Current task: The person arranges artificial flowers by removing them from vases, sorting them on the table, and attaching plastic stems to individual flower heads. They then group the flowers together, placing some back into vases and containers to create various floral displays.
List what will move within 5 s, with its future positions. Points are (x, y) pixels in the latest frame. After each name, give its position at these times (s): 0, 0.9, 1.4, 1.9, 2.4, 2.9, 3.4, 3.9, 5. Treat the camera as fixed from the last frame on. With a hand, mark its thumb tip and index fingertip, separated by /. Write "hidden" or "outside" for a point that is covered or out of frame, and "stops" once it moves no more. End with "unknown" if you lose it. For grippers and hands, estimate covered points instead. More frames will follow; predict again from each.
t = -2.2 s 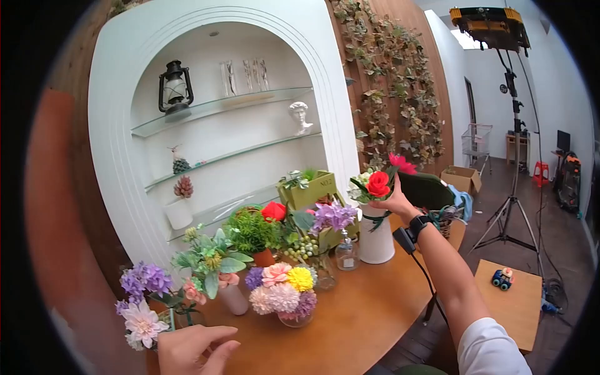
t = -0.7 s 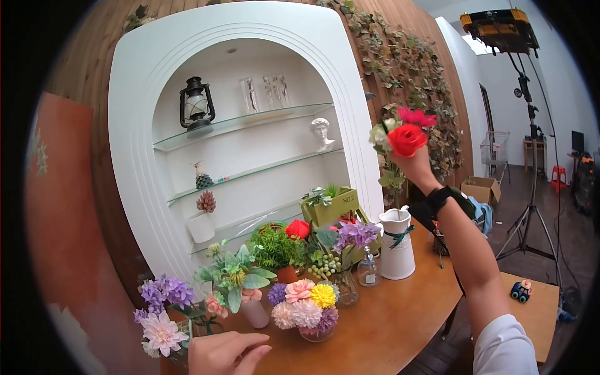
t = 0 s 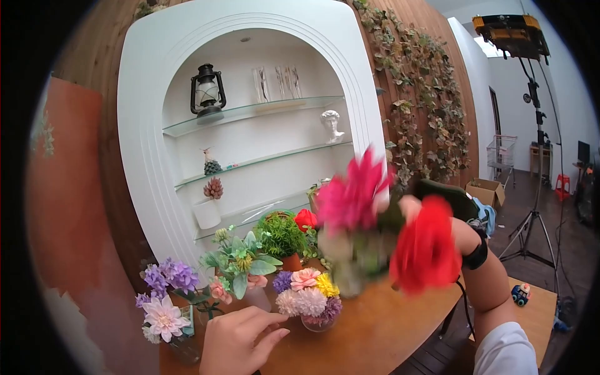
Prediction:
red rose and magenta flower bouquet: (389, 230) (403, 298) (414, 310) stops
purple hydrangea, red rose and berry bouquet: (309, 230) (309, 230) (309, 230) (309, 230) (309, 230) (338, 236) (321, 227) (358, 156) (393, 295)
left hand: (282, 331)/(279, 320) (272, 339)/(268, 326) (270, 343)/(270, 330) (268, 344)/(267, 329) (266, 344)/(264, 327) (265, 345)/(262, 329) (263, 346)/(262, 329) (258, 345)/(256, 329) (264, 341)/(263, 325)
right hand: (385, 260)/(363, 224) (412, 296)/(400, 284) (345, 325)/(320, 300) (314, 326)/(287, 298) (364, 232)/(387, 206) (341, 261)/(365, 216) (329, 253)/(345, 206) (353, 192)/(367, 162) (439, 296)/(426, 281)

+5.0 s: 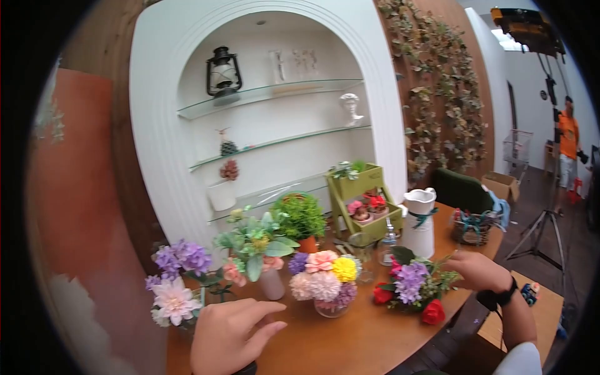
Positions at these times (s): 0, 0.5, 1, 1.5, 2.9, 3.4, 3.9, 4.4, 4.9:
peach rose and greenery bouquet: (253, 247) (253, 247) (261, 233) (242, 199) hidden hidden (405, 251) stops
left hand: (279, 325)/(279, 309) (260, 284)/(253, 258) (269, 262)/(274, 230) (229, 205)/(236, 193) unknown
right hand: (454, 286)/(443, 270) (436, 323)/(428, 305) (437, 324)/(434, 310) (438, 322)/(435, 311) unknown

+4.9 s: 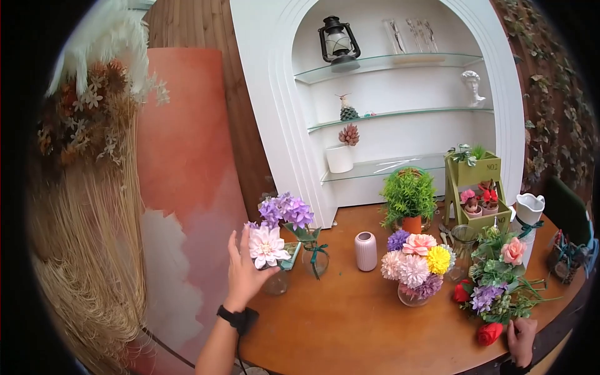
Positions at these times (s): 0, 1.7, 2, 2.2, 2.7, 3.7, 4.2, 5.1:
white pompom flower: hidden (338, 370) (340, 369) (314, 361) (346, 354) (381, 309) stops
pink dahlia and purple hydrangea bunch: (267, 238) (267, 238) (267, 238) (267, 238) (267, 238) (267, 238) (259, 244) (256, 220)
white plastic stem: hidden outside outside outside (380, 276) hidden hidden hidden
left hand: (276, 269)/(246, 227) outside/(328, 372) outside (310, 367)/(306, 359) (346, 368)/(353, 350) (340, 347)/(342, 335) (250, 273)/(244, 260) (257, 239)/(252, 226)
right hand: (512, 325)/(517, 333) outside outside outside (398, 367)/(401, 355) (400, 368)/(402, 360) stops

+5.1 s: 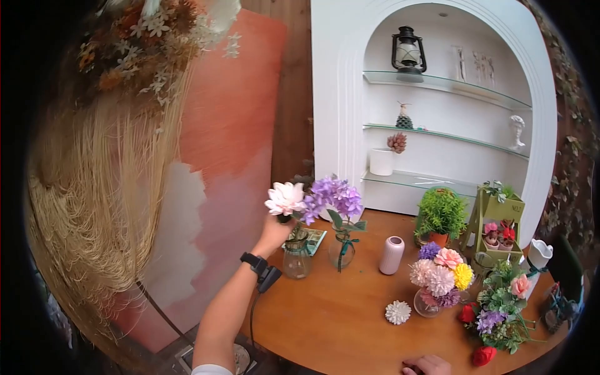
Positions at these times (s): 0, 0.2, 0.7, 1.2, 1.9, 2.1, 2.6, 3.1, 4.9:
pink dahlia and purple hydrangea bunch: (300, 199) (270, 178) (308, 236) (343, 308) (338, 311) stops
purple hydrangea stem: (346, 200) (346, 200) (346, 200) (346, 200) (353, 204) (338, 185) (238, 236) (220, 243) (337, 285)
left hand: (296, 218)/(293, 204) (278, 200)/(272, 189) (281, 252)/(287, 233) (315, 321)/(335, 289) (351, 220)/(354, 191) (332, 186)/(335, 173) (251, 242)/(246, 231) (225, 250)/(217, 236) (282, 323)/(292, 298)

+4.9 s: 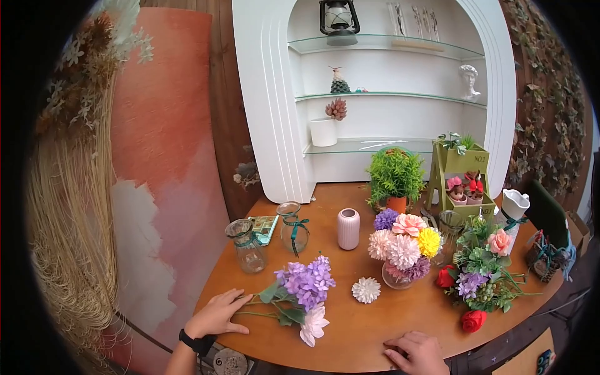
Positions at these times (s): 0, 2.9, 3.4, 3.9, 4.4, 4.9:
bushy green foliage bunch: (397, 175) hidden (386, 172) (386, 172) (389, 161) (394, 100)

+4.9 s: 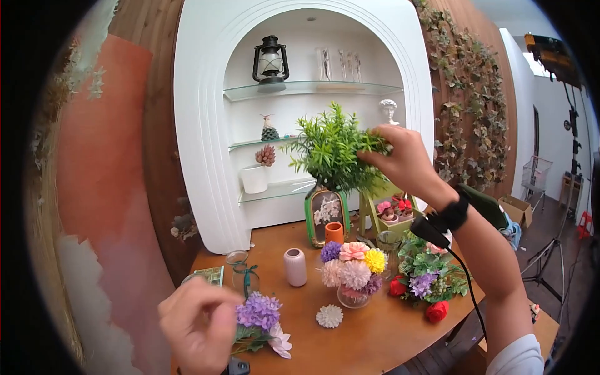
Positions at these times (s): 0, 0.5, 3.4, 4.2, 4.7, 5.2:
bushy green foliage bunch: (335, 150) (323, 224) (270, 286) stops
pastel pompom flower bunch: (352, 266) (352, 266) hidden (341, 257) (327, 295) (326, 294)
left hand: (222, 302)/(224, 303) (281, 350)/(276, 348) unknown
right hand: (365, 156)/(370, 140) (359, 228)/(362, 210) unknown

